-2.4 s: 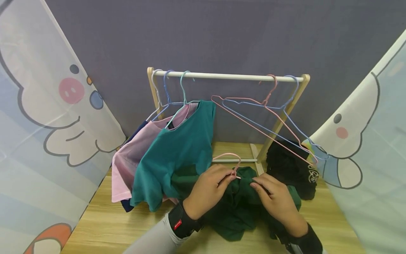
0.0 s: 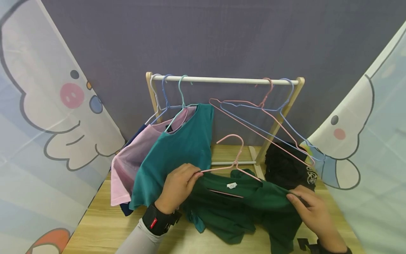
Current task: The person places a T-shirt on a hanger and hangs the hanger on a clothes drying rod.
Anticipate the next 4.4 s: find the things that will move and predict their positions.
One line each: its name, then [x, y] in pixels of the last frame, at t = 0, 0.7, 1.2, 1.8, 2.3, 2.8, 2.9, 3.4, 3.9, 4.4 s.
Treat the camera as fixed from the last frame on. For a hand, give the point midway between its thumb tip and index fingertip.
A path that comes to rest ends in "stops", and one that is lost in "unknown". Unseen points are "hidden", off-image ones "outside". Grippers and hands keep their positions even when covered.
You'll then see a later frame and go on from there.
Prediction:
dark green T-shirt: [241, 208] [244, 205] [240, 213] [240, 215] [244, 201] [257, 190] [258, 194] [241, 191] [235, 180] [225, 169]
pink wire hanger: [235, 169] [234, 164] [245, 182] [255, 182] [280, 169] [283, 150] [271, 150] [243, 148] [237, 128] [224, 106]
teal T-shirt: [176, 152] [176, 152] [176, 152] [176, 152] [176, 152] [176, 152] [176, 152] [185, 162] stops
left hand: [201, 176] [198, 172] [208, 183] [206, 180] [183, 160] [156, 145] [156, 144] [159, 148] stops
right hand: [290, 198] [315, 188] [281, 213] [292, 219] [305, 208] [306, 204] [298, 204] [261, 199] [250, 180] [231, 151]

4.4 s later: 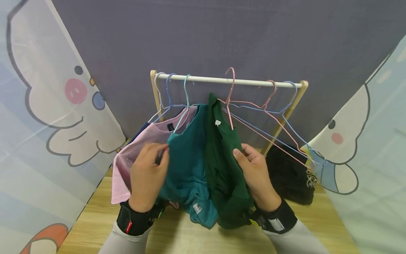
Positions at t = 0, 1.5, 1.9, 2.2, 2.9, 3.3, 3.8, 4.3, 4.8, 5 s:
dark green T-shirt: [227, 169] [215, 177] [213, 167] [210, 166] [205, 171] stops
pink wire hanger: [228, 107] [215, 108] [213, 107] [212, 108] stops
black printed T-shirt: [291, 174] [291, 174] [291, 174] [291, 174] [291, 174] [285, 172] [285, 173] [285, 178] [286, 189] [284, 195]
teal T-shirt: [187, 162] [184, 159] [187, 143] [171, 142] stops
left hand: [164, 148] [162, 146] [194, 157] [196, 162] [181, 157] stops
right hand: [233, 152] [213, 165] [203, 178] [203, 186] [259, 172] [284, 164] [286, 171] [285, 175] [287, 187] [284, 193]

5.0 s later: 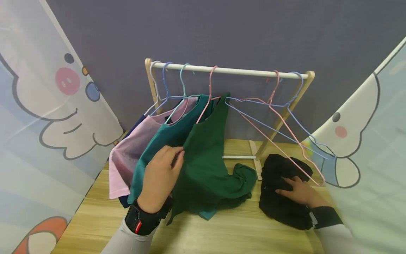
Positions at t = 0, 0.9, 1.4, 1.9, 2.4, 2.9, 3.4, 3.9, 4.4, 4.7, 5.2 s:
black printed T-shirt: [285, 192] [259, 206] [247, 209] [246, 209] [246, 211] [250, 210] stops
pink wire hanger: [269, 116] [269, 116] [269, 116] [269, 116] [269, 116] [269, 116] [270, 115] [268, 116] [259, 112] [257, 110] [260, 109]
right hand: [284, 188] [256, 202] [243, 205] [243, 204] [250, 197] [299, 163] [305, 153] [301, 151] [293, 147] [293, 147] [295, 156]

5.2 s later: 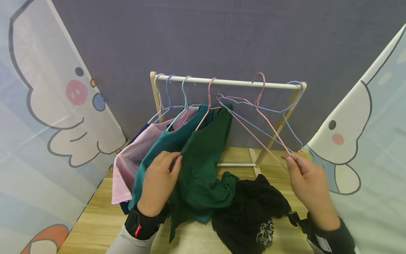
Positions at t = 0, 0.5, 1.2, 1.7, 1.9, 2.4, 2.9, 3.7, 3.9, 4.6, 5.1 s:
dark green T-shirt: [200, 169] [202, 168] [202, 168] [205, 161] stops
pink wire hanger: [256, 116] [265, 134] [253, 156] [250, 170] [249, 171] [247, 172] [246, 172] [246, 174] [246, 175] [249, 174] [252, 175]
light blue wire hanger: [282, 119] [289, 121] [278, 172] stops
left hand: [179, 158] [178, 158] [178, 157] [203, 172] [221, 186] [232, 218] [229, 219] [234, 226] [227, 235] [223, 217] [227, 192]
right hand: [290, 161] [296, 181] [285, 200] [279, 206] [279, 206] [277, 208] [273, 209] [270, 209] [270, 210] [270, 208] [274, 210]

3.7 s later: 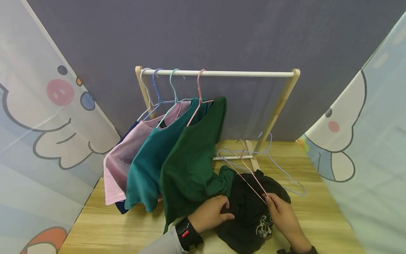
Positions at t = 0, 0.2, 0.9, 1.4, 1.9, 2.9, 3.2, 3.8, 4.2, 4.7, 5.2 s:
black printed T-shirt: [249, 212] [248, 212] [245, 210] [241, 206] [240, 200] [227, 195] [226, 196] [225, 197] [226, 197] [231, 203] [232, 205]
pink wire hanger: [242, 167] [242, 168] [245, 167] [248, 168] [262, 162] [284, 177] [279, 178] [280, 176] [276, 177] [271, 181] [265, 182]
left hand: [232, 220] [225, 230] [219, 212] [223, 187] [213, 169] [183, 151] [184, 152] [184, 154] [185, 156] [203, 176] [204, 182]
right hand: [267, 201] [267, 203] [267, 201] [271, 202] [292, 201] [324, 213] [320, 214] [319, 212] [317, 214] [314, 212] [308, 211]

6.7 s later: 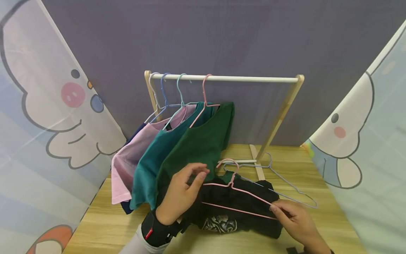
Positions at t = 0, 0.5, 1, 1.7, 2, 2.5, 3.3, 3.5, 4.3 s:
black printed T-shirt: [233, 209] [234, 209] [237, 211] [237, 207] [233, 205] [230, 203] [242, 198] [246, 197] [241, 211]
pink wire hanger: [231, 193] [236, 188] [221, 195] [212, 180] [211, 179] [206, 173] [205, 176] [208, 177] [226, 187]
left hand: [207, 175] [203, 187] [222, 198] [210, 185] [208, 183] [202, 178] [203, 181] [207, 183] [227, 191]
right hand: [274, 215] [277, 213] [267, 214] [276, 188] [243, 200] [246, 197] [297, 169] [298, 167] [247, 195]

